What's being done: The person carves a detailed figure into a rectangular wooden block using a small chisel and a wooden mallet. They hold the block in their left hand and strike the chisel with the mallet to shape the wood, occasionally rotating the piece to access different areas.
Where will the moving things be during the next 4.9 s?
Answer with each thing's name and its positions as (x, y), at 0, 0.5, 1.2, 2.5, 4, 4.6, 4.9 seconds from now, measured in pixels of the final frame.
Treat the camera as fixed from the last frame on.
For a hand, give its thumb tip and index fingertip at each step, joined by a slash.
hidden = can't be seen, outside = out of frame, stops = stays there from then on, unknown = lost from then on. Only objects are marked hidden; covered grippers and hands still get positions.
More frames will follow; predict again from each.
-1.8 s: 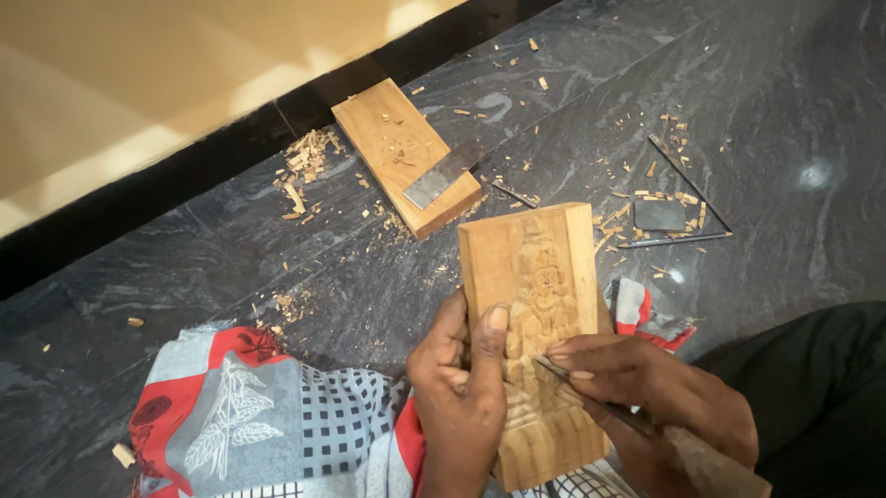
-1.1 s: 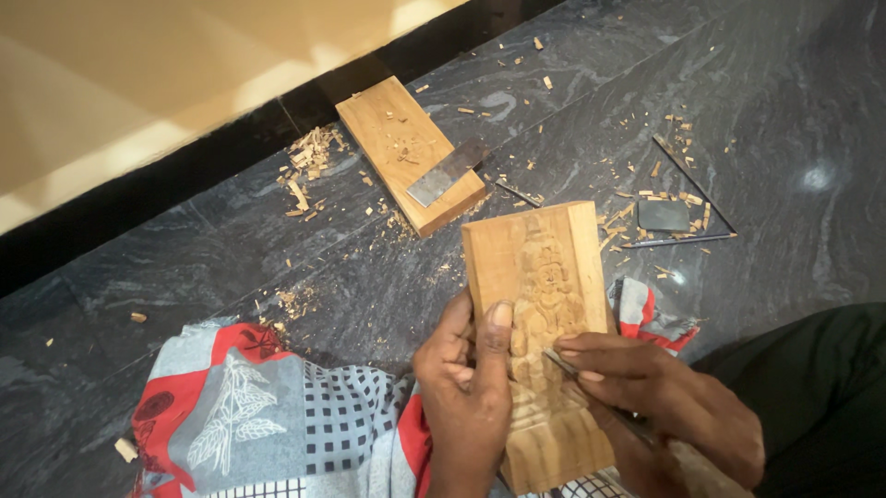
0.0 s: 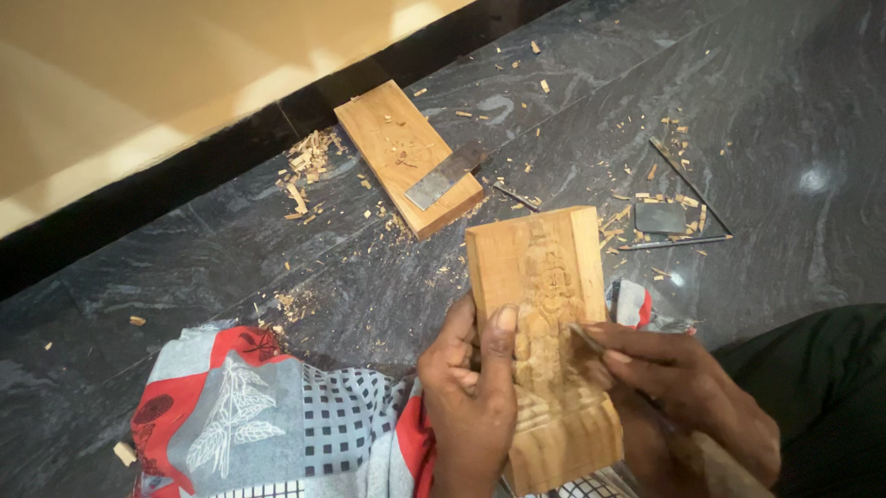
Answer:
carved wooden block: (544, 349) (540, 345) (536, 343) (531, 342) (522, 334) (514, 326) (514, 321)
small chisel with wooden handle: (673, 426) (656, 443) (640, 434) (629, 428) (629, 420) (629, 386) (626, 393)
left hand: (504, 317)/(511, 288) (501, 313)/(511, 292) (504, 312)/(511, 294) (495, 312)/(501, 292) (486, 308)/(496, 295) (485, 312)/(482, 286) (486, 310)/(486, 286)
right hand: (589, 348)/(609, 338) (576, 395)/(592, 377) (558, 384)/(572, 370) (555, 384)/(574, 377) (551, 377)/(565, 368) (554, 364)/(557, 344) (565, 366)/(569, 355)

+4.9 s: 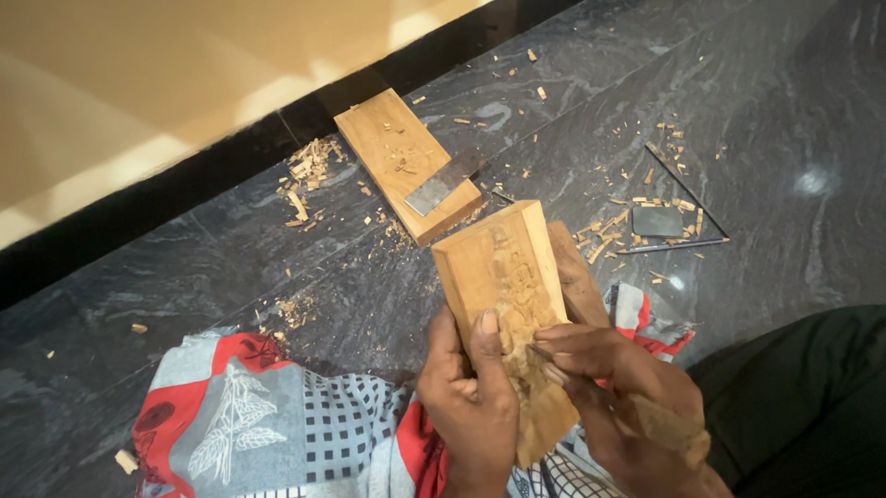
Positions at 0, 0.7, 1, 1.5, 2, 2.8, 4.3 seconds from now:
carved wooden block: (511, 331) (516, 319) (504, 319) (503, 330) (508, 330) (511, 341) (555, 321)
small chisel with wooden handle: (623, 403) (610, 402) (599, 378) (617, 403) (615, 404) (735, 314) (677, 321)
left hand: (483, 320)/(483, 295) (505, 326)/(473, 295) (494, 321)/(473, 298) (474, 317)/(473, 290) (482, 318)/(477, 292) (476, 308)/(477, 305) (559, 355)/(487, 250)
right hand: (562, 375)/(566, 364) (551, 362)/(564, 365) (550, 348)/(550, 339) (550, 370)/(559, 359) (549, 370)/(559, 358) (670, 298)/(667, 295) (620, 311)/(601, 299)

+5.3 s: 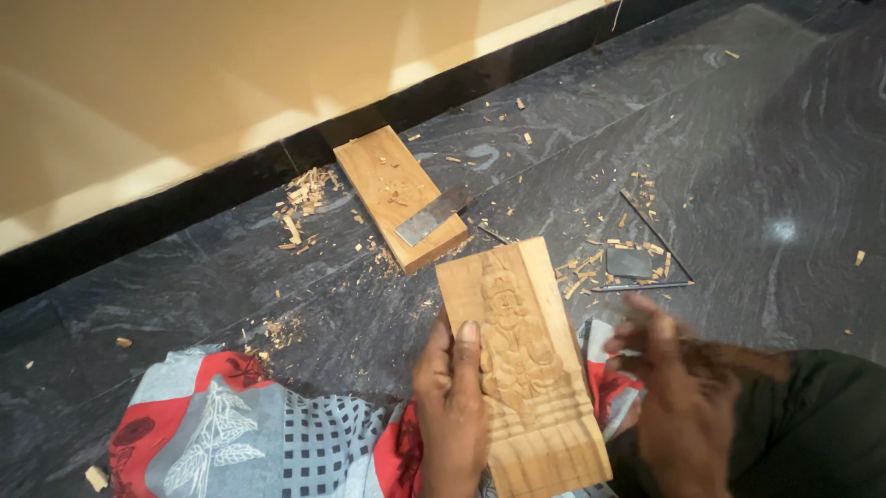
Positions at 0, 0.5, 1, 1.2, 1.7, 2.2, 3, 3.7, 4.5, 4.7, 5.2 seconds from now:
carved wooden block: (523, 368) (512, 365) (512, 368) (510, 370) (509, 372) (507, 374) (524, 401) (530, 396) (529, 398) stops
small chisel with wooden handle: (706, 354) (705, 353) (664, 419) (628, 456) (601, 465) (598, 470) (604, 478) (600, 490) (598, 482) (599, 482) (618, 483)
left hand: (469, 327)/(480, 299) (458, 325)/(478, 305) (456, 329)/(475, 307) (456, 329)/(478, 308) (456, 329)/(477, 310) (453, 334)/(475, 307) (497, 340)/(502, 293) (494, 338)/(498, 290) (492, 338)/(496, 290) (492, 341)/(494, 289) (500, 339)/(502, 290)
right hand: (662, 325)/(634, 308) (666, 355)/(638, 347) (584, 395)/(589, 380) (575, 413)/(572, 399) (556, 415)/(563, 403) (549, 416)/(558, 404) (578, 474)/(556, 431) (564, 454)/(583, 455) (558, 452)/(566, 435) (557, 453)/(570, 437) (577, 444)/(587, 431)

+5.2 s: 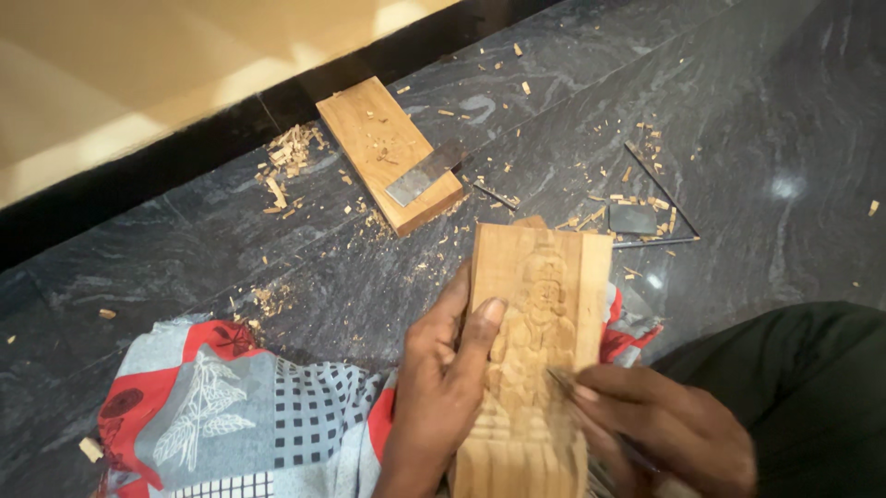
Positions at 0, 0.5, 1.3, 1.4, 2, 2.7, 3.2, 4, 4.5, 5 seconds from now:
carved wooden block: (532, 365) (528, 360) (528, 363) (528, 363) (528, 361) (528, 362) (528, 364) (512, 351) (510, 343) (511, 334)
small chisel with wooden handle: (620, 443) (605, 440) (606, 441) (607, 439) (619, 440) (612, 443) (616, 438) (651, 426) (620, 414) (662, 388)
left hand: (497, 300)/(498, 250) (491, 301)/(493, 251) (496, 301)/(502, 254) (496, 302)/(497, 250) (488, 300)/(487, 253) (491, 300)/(492, 255) (492, 303)/(493, 255) (463, 297)/(458, 253) (474, 302)/(458, 250) (460, 303)/(442, 253)
right hand: (578, 405)/(588, 392) (568, 411)/(577, 398) (563, 409)/(576, 399) (570, 405)/(579, 391) (575, 403)/(581, 390) (563, 392)/(572, 391) (564, 391)/(576, 383) (579, 378)/(595, 360) (558, 369)/(574, 355) (579, 359)/(581, 342)

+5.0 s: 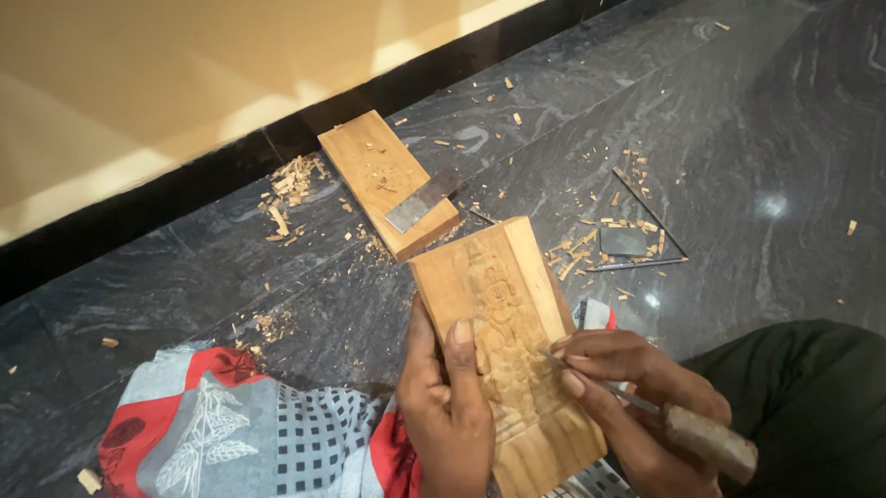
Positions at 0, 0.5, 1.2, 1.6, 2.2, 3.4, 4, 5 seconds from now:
carved wooden block: (507, 357) (507, 361) (508, 365) (502, 363) (498, 363) (516, 369) (519, 368) (520, 376)
small chisel with wooden handle: (653, 411) (733, 401) (715, 393) (633, 428) (593, 438) (724, 417) (734, 407) (716, 398)
left hand: (458, 326)/(441, 277) (453, 324)/(435, 273) (449, 329)/(447, 283) (449, 340)/(432, 285) (448, 341)/(431, 286) (460, 350)/(447, 288) (467, 353)/(450, 289) (474, 357)/(453, 287)
right hand: (574, 382)/(575, 365) (633, 392)/(619, 375) (645, 360)/(624, 329) (583, 395)/(578, 366) (560, 421)/(561, 401) (648, 393)/(635, 373) (635, 371)/(629, 368) (601, 402)/(599, 383)

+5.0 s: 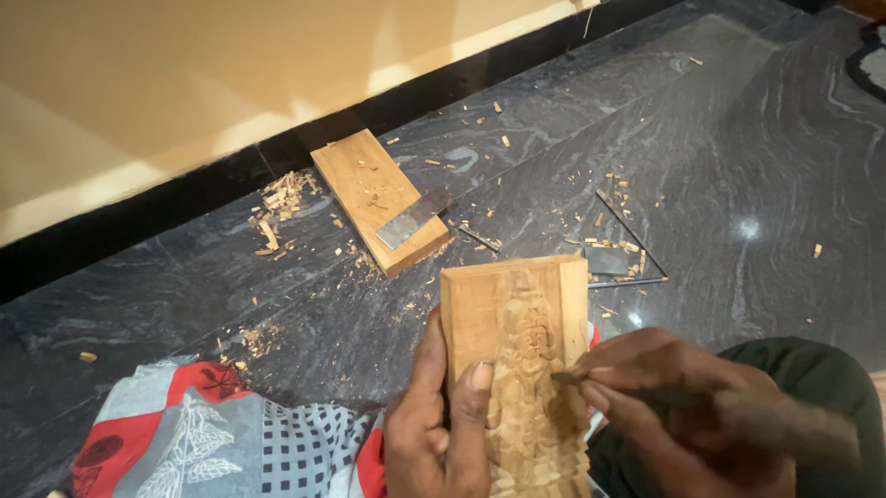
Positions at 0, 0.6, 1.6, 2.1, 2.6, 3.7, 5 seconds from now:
small chisel with wooden handle: (706, 404) (739, 393) (710, 385) (644, 428) (712, 347) (692, 392) (740, 400)
left hand: (475, 366)/(453, 297) (473, 362)/(464, 299) (482, 363)/(463, 297) (473, 343)/(450, 302) (450, 346)/(465, 302) (467, 350)/(452, 291) (481, 362)/(465, 304)
right hand: (597, 410)/(595, 391) (644, 384)/(637, 379) (608, 372)/(614, 374) (551, 403)/(563, 405) (678, 344)/(649, 339) (597, 366)/(604, 372) (636, 375)/(654, 366)

